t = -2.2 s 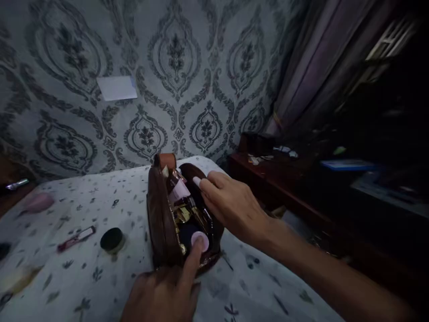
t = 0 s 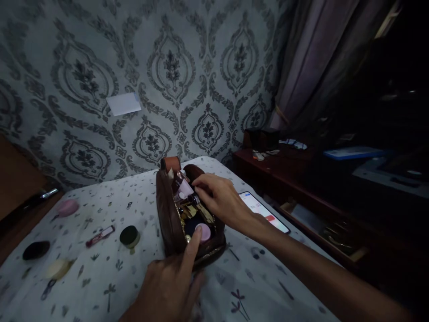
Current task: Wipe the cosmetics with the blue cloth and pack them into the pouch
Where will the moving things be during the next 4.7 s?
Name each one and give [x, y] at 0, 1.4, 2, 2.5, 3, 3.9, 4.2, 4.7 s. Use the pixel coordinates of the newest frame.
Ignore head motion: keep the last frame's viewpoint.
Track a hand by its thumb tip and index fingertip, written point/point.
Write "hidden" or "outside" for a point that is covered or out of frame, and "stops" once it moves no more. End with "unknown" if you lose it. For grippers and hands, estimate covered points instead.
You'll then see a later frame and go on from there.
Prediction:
rounded pink jar: [68, 207] [69, 206] [71, 214] [78, 221] [81, 235] [86, 261] [84, 252] [116, 285]
blue cloth: hidden [60, 222] [62, 220] [67, 230] [69, 249] [65, 284] [75, 289] outside
left hand: [198, 266]/[199, 226] [72, 201]/[69, 197] [66, 205]/[66, 208] [75, 211]/[73, 210] [77, 226]/[79, 222] [79, 249]/[83, 254] [86, 258]/[88, 244] [105, 283]/[111, 267]
right hand: [199, 188]/[192, 189] [134, 285]/[117, 297] [136, 282]/[123, 291] [136, 282]/[124, 292] [137, 284]/[126, 294] [138, 286]/[127, 296] [138, 285]/[128, 296] [118, 303]/[111, 262]

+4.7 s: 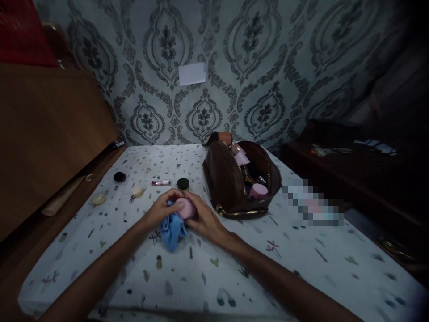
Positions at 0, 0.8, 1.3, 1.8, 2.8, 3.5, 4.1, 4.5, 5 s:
rounded pink jar: [185, 208] [191, 209] [197, 213] [192, 212] [195, 220] [194, 217] [193, 224] [190, 221] [189, 218]
blue cloth: [172, 229] [162, 211] [186, 214] [178, 207] [186, 216] [182, 230] [187, 223] [183, 226] [184, 230]
left hand: [183, 202]/[182, 197] [161, 186]/[155, 194] [187, 222]/[194, 204] [179, 205]/[178, 212] [184, 217]/[196, 205] [188, 219]/[184, 218] [184, 225]/[194, 210] [186, 230]/[190, 210] [183, 222]/[188, 209]
right hand: [186, 218]/[183, 194] [188, 219]/[191, 202] [186, 224]/[186, 203] [186, 223]/[188, 202] [185, 227]/[187, 214] [189, 225]/[189, 211] [186, 234]/[191, 221] [190, 220]/[189, 217] [185, 230]/[189, 214]

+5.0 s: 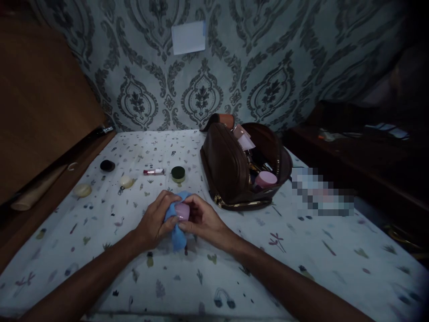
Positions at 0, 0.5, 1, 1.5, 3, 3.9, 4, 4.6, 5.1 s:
rounded pink jar: [182, 212] [182, 211] [184, 210] [184, 205] [185, 203] [178, 209] [177, 211] [178, 209] [197, 198]
blue cloth: [176, 225] [175, 223] [176, 217] [176, 214] [173, 215] [167, 216] [165, 217] [171, 219] [177, 218]
left hand: [176, 216]/[182, 201] [176, 219]/[181, 198] [180, 227]/[182, 196] [179, 229]/[179, 193] [176, 203]/[179, 193] [171, 199]/[176, 198] [168, 197]/[173, 202] [176, 203]/[180, 194] [180, 184]/[181, 199]
right hand: [177, 227]/[183, 207] [178, 224]/[180, 202] [186, 206]/[180, 205] [186, 209]/[179, 203] [181, 218]/[183, 193] [176, 226]/[178, 194] [174, 230]/[176, 197] [180, 221]/[180, 199] [198, 206]/[195, 186]

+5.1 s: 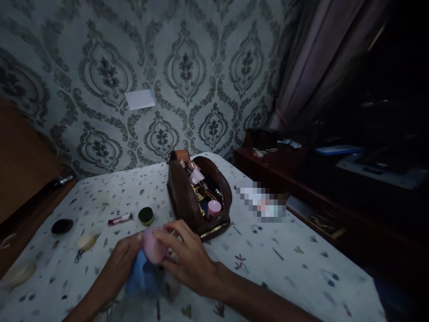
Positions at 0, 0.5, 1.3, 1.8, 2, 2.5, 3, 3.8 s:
rounded pink jar: [155, 245] [213, 188] [199, 164] [194, 163] [195, 166] [197, 176] stops
blue cloth: [141, 273] [156, 232] [174, 188] stops
left hand: [140, 233]/[145, 247] [184, 173]/[196, 165] [181, 170]/[190, 173] [179, 170]/[189, 173] [178, 170]/[186, 173] [177, 171]/[186, 174] [177, 171]/[186, 174] [176, 171]/[192, 167]
right hand: [159, 253]/[152, 233] [214, 203]/[214, 174] [198, 169]/[196, 161] [198, 168]/[189, 160] [200, 171]/[191, 162] [204, 182]/[193, 176] [191, 175]/[187, 172] [201, 162]/[194, 167]

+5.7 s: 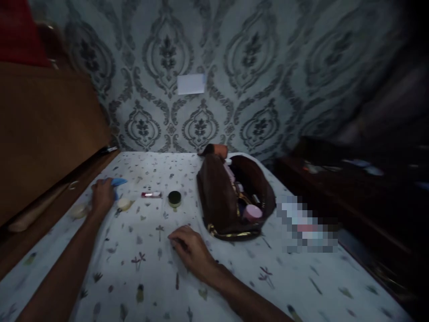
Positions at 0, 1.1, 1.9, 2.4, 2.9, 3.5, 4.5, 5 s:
blue cloth: [117, 186] [142, 196] [170, 228] [170, 229] [157, 234] [160, 233] [157, 226] [160, 229]
amber jar with black lid: hidden [147, 215] [170, 227] [188, 235] [163, 232] [167, 222] [167, 226] [174, 223]
left hand: [115, 186]/[118, 181] [139, 190]/[140, 175] [169, 224]/[172, 221] [169, 219]/[174, 212] [165, 213]/[168, 211] [166, 216]/[171, 218] [163, 217]/[163, 214] [165, 223]/[168, 220]
right hand: [176, 242]/[167, 242] [175, 236]/[168, 233] [175, 237]/[169, 226] [170, 236]/[172, 226] [164, 243]/[168, 223] [170, 229]/[176, 217] [175, 224]/[175, 214] [172, 228]/[177, 219]

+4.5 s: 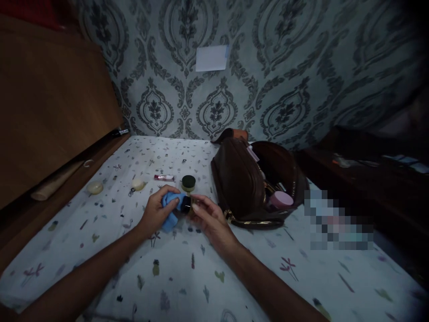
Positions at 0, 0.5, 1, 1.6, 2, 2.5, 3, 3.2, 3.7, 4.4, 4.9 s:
blue cloth: [172, 207] [176, 209] [172, 211] [172, 212] [175, 214] [176, 214] [177, 212] [174, 214] [197, 208] hidden hidden
amber jar with black lid: [187, 205] [193, 204] [187, 212] [188, 213] [187, 217] [195, 205] [195, 205] [194, 206] [225, 201] [289, 133] [256, 142]
left hand: [178, 199]/[178, 195] [181, 203]/[184, 201] [180, 199]/[183, 198] [182, 200]/[182, 198] [185, 206]/[188, 203] [185, 208]/[188, 207] [186, 207]/[189, 205] [186, 200]/[185, 197] [216, 173]/[211, 183] [244, 138]/[254, 146] [240, 139]/[242, 146]
right hand: [193, 205]/[191, 197] [188, 210]/[192, 201] [185, 222]/[188, 196] [182, 222]/[189, 209] [181, 225]/[187, 213] [187, 212]/[194, 204] [186, 214]/[192, 203] [188, 214]/[193, 199] [215, 213]/[216, 183] [282, 140]/[285, 125] [258, 150]/[250, 140]

